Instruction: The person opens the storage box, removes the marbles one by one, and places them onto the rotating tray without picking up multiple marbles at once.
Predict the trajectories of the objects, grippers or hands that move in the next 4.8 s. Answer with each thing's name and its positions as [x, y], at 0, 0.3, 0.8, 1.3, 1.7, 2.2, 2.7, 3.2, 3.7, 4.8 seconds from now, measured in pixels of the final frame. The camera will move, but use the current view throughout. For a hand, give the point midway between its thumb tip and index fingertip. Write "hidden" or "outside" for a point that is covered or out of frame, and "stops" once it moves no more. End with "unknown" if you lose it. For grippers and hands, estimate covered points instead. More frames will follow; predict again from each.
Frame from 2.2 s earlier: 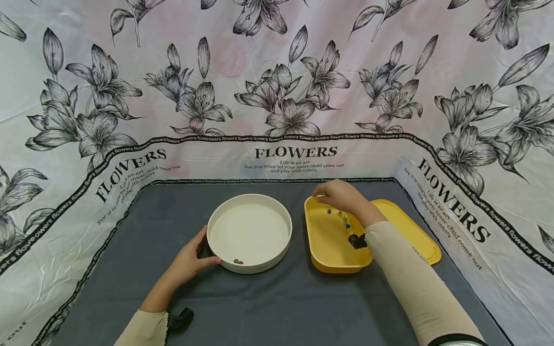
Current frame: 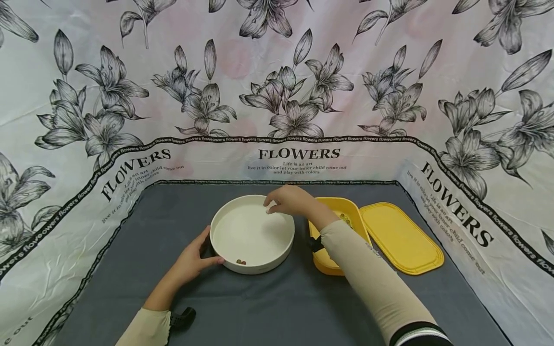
gray-brown glass marble: [267, 211] [245, 256] stops
right hand: [270, 210] [275, 208] [295, 204] [315, 201] [326, 202] [339, 209] [349, 221] [351, 226] [352, 230] [352, 231]

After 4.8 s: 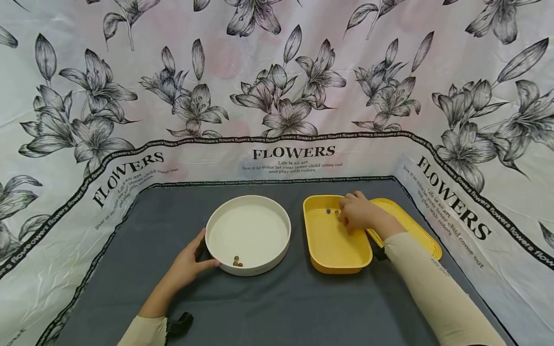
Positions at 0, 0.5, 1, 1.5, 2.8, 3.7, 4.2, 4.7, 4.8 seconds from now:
yellow-green glass marble: hidden [340, 214] [330, 201] [317, 199] [281, 203] [264, 215] [244, 262] stops
right hand: [349, 228] [344, 212] [335, 205] [322, 203] [286, 205] [269, 211] [289, 204] [320, 201] [327, 204]

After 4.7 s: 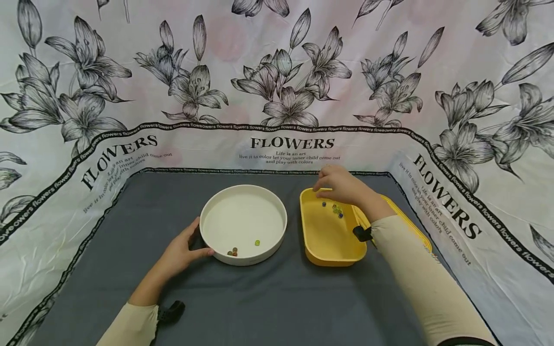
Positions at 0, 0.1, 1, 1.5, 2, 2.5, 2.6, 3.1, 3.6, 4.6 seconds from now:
blue glass marble: [340, 215] [340, 215] [340, 215] [340, 215] [340, 215] hidden hidden hidden [340, 210] [319, 198]
right hand: [318, 195] [325, 198] [345, 210] [344, 212] [343, 217] [344, 218] [344, 218] [343, 216] [343, 209] [322, 199]

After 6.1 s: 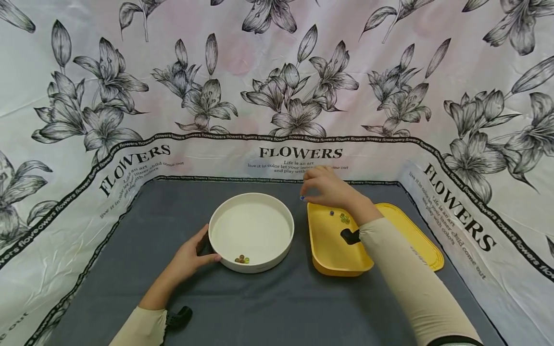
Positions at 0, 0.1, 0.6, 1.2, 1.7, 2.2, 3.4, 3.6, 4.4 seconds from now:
blue glass marble: [302, 197] [300, 197] [291, 201] [273, 204] [262, 213] [257, 241] stops
right hand: [306, 199] [304, 199] [294, 202] [280, 207] [270, 210] [283, 203] [344, 211] [347, 213] [347, 218]

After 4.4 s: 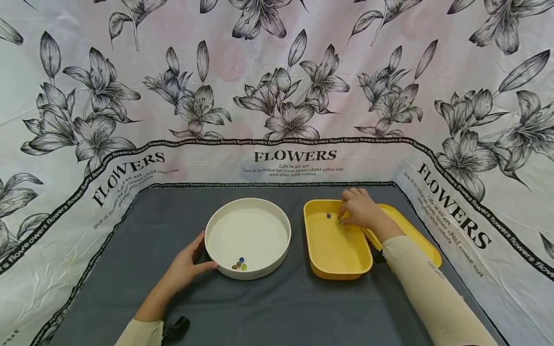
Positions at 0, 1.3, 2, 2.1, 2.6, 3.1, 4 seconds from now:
green glass marble: hidden hidden hidden [343, 219] [341, 211] [333, 207] [303, 207]
right hand: [343, 219] [343, 223] [342, 221] [345, 220] [345, 212] [337, 208] [307, 208]

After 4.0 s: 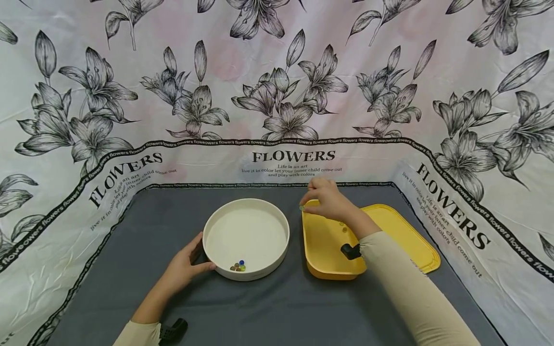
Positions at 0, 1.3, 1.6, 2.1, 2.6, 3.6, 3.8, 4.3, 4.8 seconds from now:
green glass marble: [301, 208] [257, 214] [231, 258] stops
right hand: [306, 209] [260, 214] [264, 215] [293, 209] [318, 207] [344, 222] [342, 223] [344, 226] [346, 228]

